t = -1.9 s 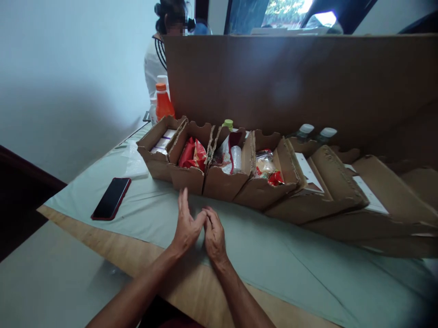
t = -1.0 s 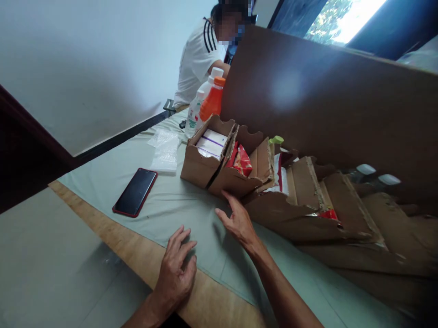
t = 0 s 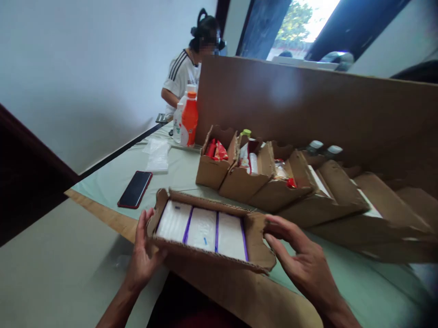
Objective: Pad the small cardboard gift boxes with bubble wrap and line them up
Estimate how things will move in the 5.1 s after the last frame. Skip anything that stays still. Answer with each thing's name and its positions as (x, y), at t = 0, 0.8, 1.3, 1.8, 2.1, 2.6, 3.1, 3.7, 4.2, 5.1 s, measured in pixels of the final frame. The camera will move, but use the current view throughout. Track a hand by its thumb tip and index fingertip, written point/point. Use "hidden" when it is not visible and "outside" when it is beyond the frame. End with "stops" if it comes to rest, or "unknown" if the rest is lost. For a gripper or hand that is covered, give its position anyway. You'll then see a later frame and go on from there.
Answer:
small cardboard box with white and purple packs: (209, 231) (277, 220) stops
clear bubble wrap sheet: (158, 158) (158, 158) (160, 157) (185, 212) (206, 239) (201, 237) (253, 272) (245, 271) (266, 284) (247, 278)
left hand: (165, 243)/(144, 211) (218, 240)/(220, 221) (161, 174)/(163, 168) (203, 239)/(205, 231) (196, 253)/(200, 243) (175, 219)/(175, 221) (202, 253)/(197, 231) (213, 255)/(215, 253) (226, 267)/(231, 260) (223, 265)/(229, 243)
right hand: (271, 237)/(266, 218) (283, 264)/(285, 255) unknown

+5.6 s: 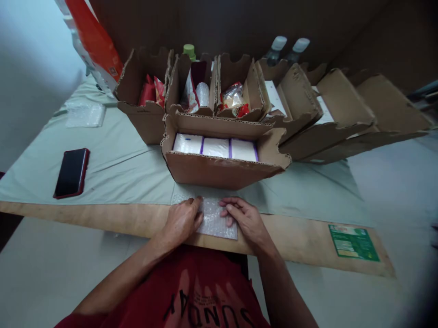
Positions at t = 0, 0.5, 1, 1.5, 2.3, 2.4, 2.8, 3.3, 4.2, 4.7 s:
small cardboard box with white and purple packs: (219, 155) (219, 155) (219, 155) (219, 155) (219, 155) (219, 155) (220, 158) (201, 156) (81, 159) (105, 106)
clear bubble wrap sheet: (211, 214) (204, 218) (203, 236) (228, 139) (229, 145) (231, 144) (219, 150) (198, 146) (77, 153) (102, 94)
left hand: (198, 213)/(201, 201) (174, 214)/(171, 197) (174, 224)/(176, 226) (190, 130)/(190, 131) unknown
right hand: (229, 205)/(225, 204) (230, 216)/(234, 221) (236, 236)/(235, 234) (269, 145)/(269, 137) (250, 134)/(251, 146) (274, 132)/(257, 140) (254, 176)/(263, 153) (231, 184)/(240, 160) (128, 156)/(120, 132) (153, 164)/(146, 159)

